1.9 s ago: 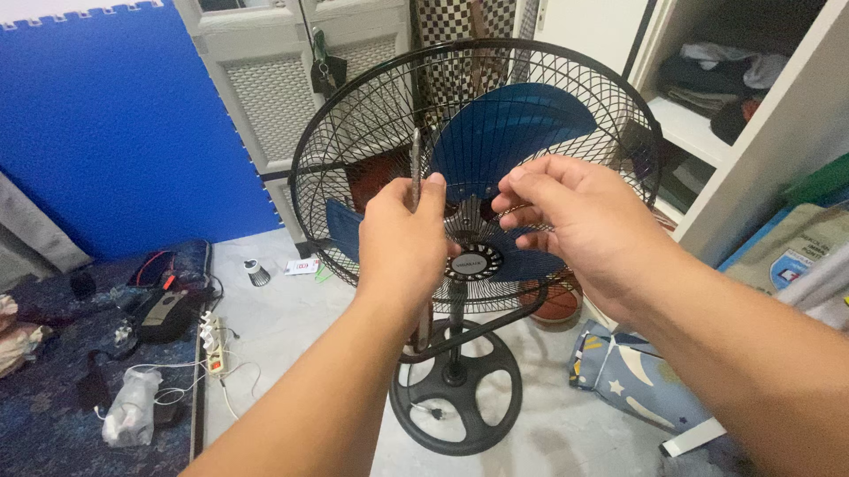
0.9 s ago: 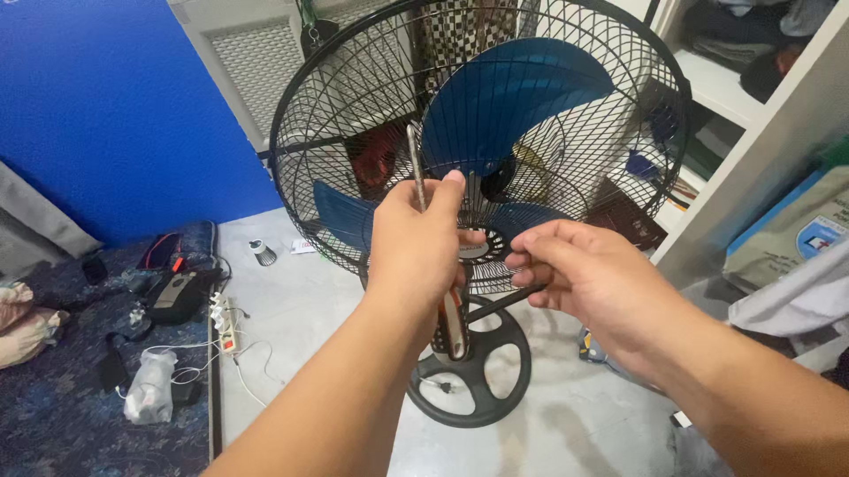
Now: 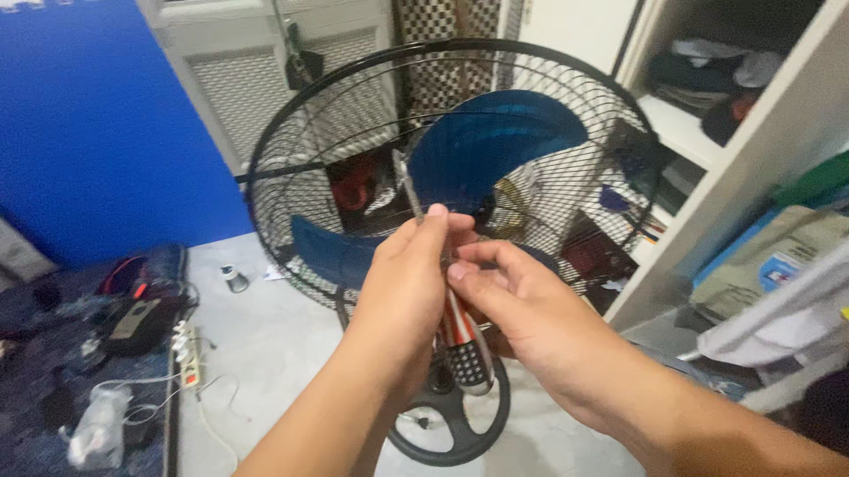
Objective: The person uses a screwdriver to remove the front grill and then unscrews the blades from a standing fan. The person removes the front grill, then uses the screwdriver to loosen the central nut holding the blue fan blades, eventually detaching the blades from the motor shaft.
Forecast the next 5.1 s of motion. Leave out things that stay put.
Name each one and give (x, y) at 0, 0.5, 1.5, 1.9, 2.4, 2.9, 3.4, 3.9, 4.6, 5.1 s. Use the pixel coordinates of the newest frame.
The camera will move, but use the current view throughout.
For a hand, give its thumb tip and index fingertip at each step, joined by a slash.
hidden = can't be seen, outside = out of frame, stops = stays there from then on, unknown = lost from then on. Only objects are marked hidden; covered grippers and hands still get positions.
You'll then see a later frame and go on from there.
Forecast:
flag-patterned screwdriver: (451, 302) (487, 301) (658, 127) (643, 116) (638, 105) (512, 231) (394, 382) (465, 386) (481, 371) (473, 368)
black wire front fan grill: (448, 205) (436, 201) (459, 211) (467, 217) (472, 219) (427, 218) (474, 229) (435, 211) (436, 218) (444, 224)
black standing fan with blue blades: (454, 232) (498, 233) (532, 238) (534, 239) (549, 242) (469, 241) (458, 237) (447, 236) (445, 242) (452, 241)
left hand: (435, 208)/(470, 227) (502, 213)/(481, 238) (646, 153)/(633, 139) (607, 137)/(613, 116) (599, 132)/(605, 118) (560, 109)/(544, 129) (364, 265)/(383, 307) (447, 290)/(462, 314) (429, 294)/(464, 315) (409, 299)/(457, 322)
right hand: (455, 264)/(445, 265) (622, 244)/(610, 246) (639, 149)/(623, 157) (639, 153)/(626, 157) (664, 189)/(646, 196) (641, 252)/(623, 253) (627, 292)/(603, 287) (599, 285)/(585, 294) (591, 290)/(582, 295) (593, 295)/(576, 297)

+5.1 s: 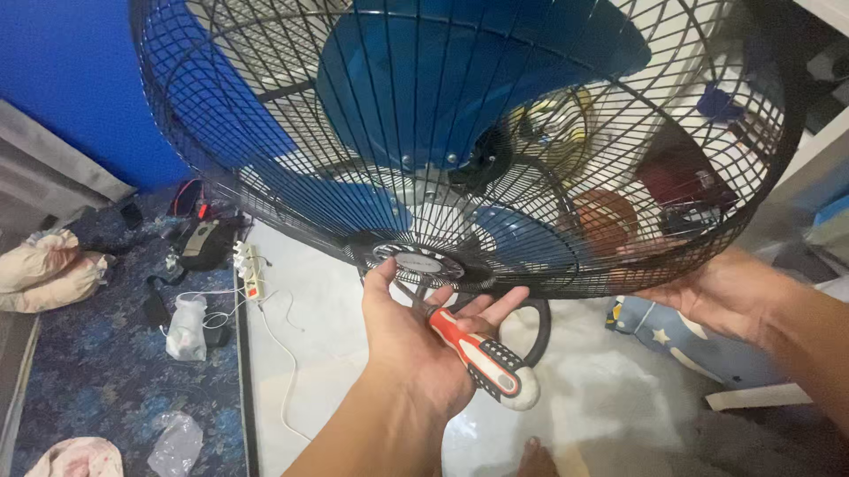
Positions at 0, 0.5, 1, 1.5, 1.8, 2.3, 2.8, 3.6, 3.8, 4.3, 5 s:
flag-patterned screwdriver: (463, 344) (451, 345) (385, 344) (400, 361) (393, 370) (377, 384) (369, 383) (309, 367) (324, 301) (341, 286) (327, 286)
black wire front fan grill: (444, 152) (437, 155) (448, 188) (480, 199) (458, 219) (472, 220) (467, 220) (533, 177) (552, 187) (548, 206) (522, 213)
black standing fan with blue blades: (444, 179) (434, 181) (450, 162) (460, 178) (421, 201) (430, 204) (418, 206) (484, 188) (500, 196) (524, 213) (507, 209)
left hand: (381, 259)/(453, 282) (366, 263)/(443, 281) (340, 261)/(373, 273) (363, 262)/(417, 287) (342, 266)/(413, 266) (319, 266)/(411, 277) (283, 258)/(401, 292) (342, 321)/(359, 330) (337, 252)/(348, 263) (371, 244)/(364, 246) (371, 211)/(370, 221)
right hand: (649, 248)/(625, 248) (657, 242)/(635, 248) (575, 298)/(546, 306) (547, 274)/(519, 267) (490, 330)/(479, 272) (497, 347)/(496, 326) (474, 273)/(462, 270) (481, 296)/(469, 299) (484, 304)/(479, 308) (480, 316)/(466, 311) (468, 308)/(452, 304)

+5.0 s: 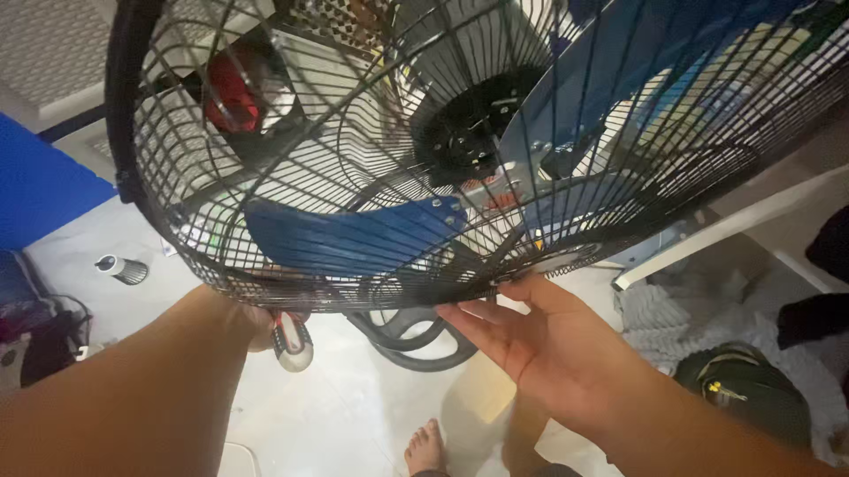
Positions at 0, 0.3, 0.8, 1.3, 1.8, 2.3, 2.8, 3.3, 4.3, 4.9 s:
flag-patterned screwdriver: (287, 331) (288, 340) (238, 333) (98, 328) (105, 359) (135, 339) (124, 334) (128, 335) (64, 366) (14, 354)
black wire front fan grill: (497, 166) (500, 167) (540, 137) (542, 69) (454, 54) (464, 74) (485, 39) (498, 73) (457, 125) (467, 92)
black standing fan with blue blades: (480, 166) (478, 161) (489, 156) (444, 127) (405, 128) (419, 122) (420, 106) (446, 126) (429, 143) (429, 143)
left hand: (303, 224)/(308, 235) (301, 210)/(309, 224) (193, 221)/(227, 246) (9, 131)/(41, 196) (78, 211)/(73, 230) (143, 210)/(116, 221) (117, 201)/(100, 220) (131, 198)/(98, 216) (176, 281)/(86, 233) (158, 275)/(27, 215)
right hand: (505, 277)/(479, 282) (503, 276)/(475, 278) (525, 273)/(509, 282) (562, 159)/(590, 185) unknown

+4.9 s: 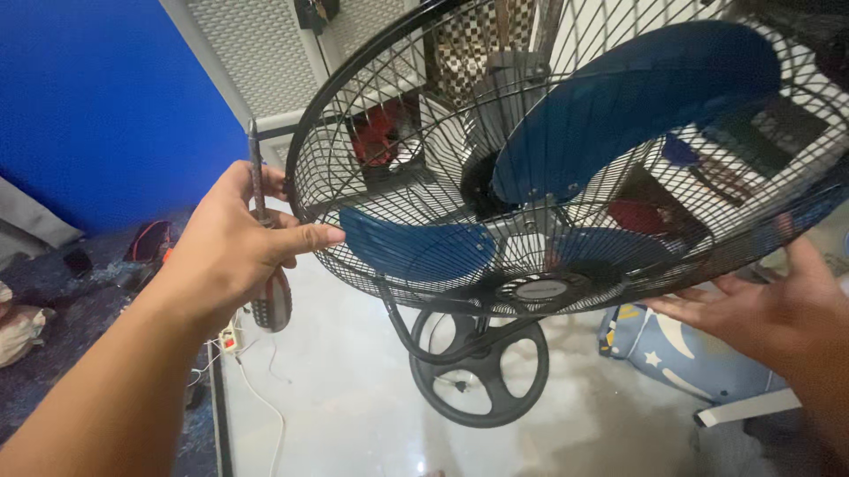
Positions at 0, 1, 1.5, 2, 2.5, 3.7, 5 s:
flag-patterned screwdriver: (265, 252) (248, 231) (202, 233) (190, 218) (286, 317) outside hidden
black wire front fan grill: (557, 179) (594, 171) (594, 184) (603, 176) (606, 197) outside outside
black standing fan with blue blades: (520, 205) (520, 191) (520, 197) (520, 194) (505, 190) (520, 412) (520, 412)
left hand: (342, 235)/(290, 185) (345, 229)/(295, 192) (335, 256)/(285, 213) (334, 225)/(272, 209) (328, 221)/(286, 216) (328, 470)/(332, 428) outside
right hand: (783, 214)/(691, 248) (763, 190)/(694, 249) (746, 183)/(684, 242) (770, 189)/(692, 248) (788, 193)/(692, 244) (826, 404)/(772, 445) (618, 428)/(616, 430)

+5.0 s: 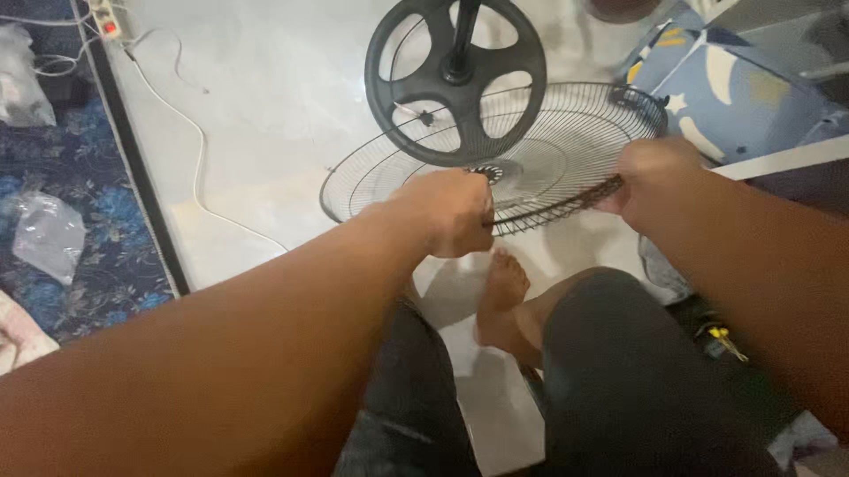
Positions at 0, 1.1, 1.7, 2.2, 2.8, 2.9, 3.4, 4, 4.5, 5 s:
flag-patterned screwdriver: hidden (469, 237) (474, 241) (642, 13) hidden hidden hidden hidden hidden hidden
black wire front fan grill: (494, 170) (472, 145) (467, 188) stops
black standing fan with blue blades: (458, 60) (458, 60) (458, 60) (458, 60) (458, 60) (458, 60) (458, 60) outside outside outside
left hand: (476, 243)/(470, 235) (477, 245)/(474, 236) (520, 176)/(507, 186) outside unknown
right hand: (617, 166)/(611, 170) (518, 155)/(531, 142) (510, 169)/(515, 172) outside unknown

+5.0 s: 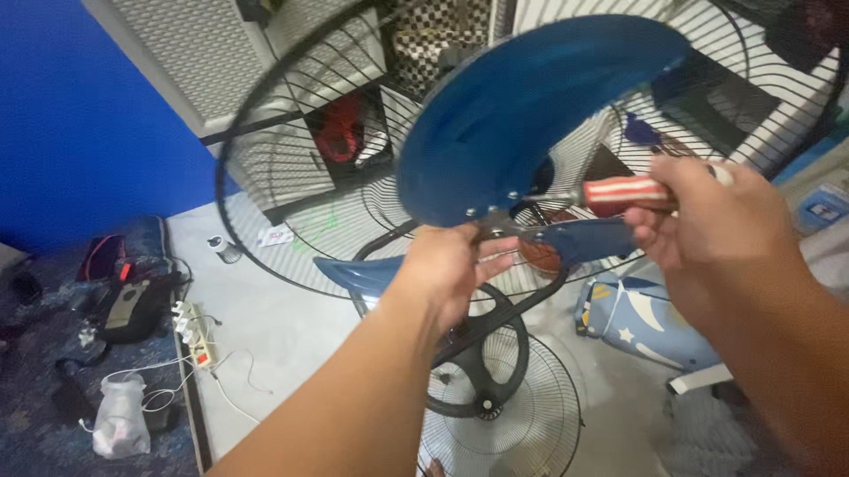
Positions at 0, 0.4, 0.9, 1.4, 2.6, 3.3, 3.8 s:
flag-patterned screwdriver: (624, 192) (637, 202) (621, 196) (619, 196) (614, 206) (612, 210) (606, 209)
black standing fan with blue blades: (496, 225) (484, 234) (474, 235) (477, 235) (470, 234) (476, 238) (477, 239)
left hand: (479, 224)/(489, 207) (464, 231)/(484, 226) (459, 233)/(478, 225) (462, 230)/(483, 225) (460, 231)/(473, 220) (463, 235)/(478, 226) (462, 238)/(485, 235)
right hand: (665, 167)/(669, 175) (682, 165)/(705, 156) (658, 165)/(685, 154) (656, 165)/(683, 155) (666, 173)/(661, 175) (663, 170)/(658, 181) (639, 168)/(638, 213)

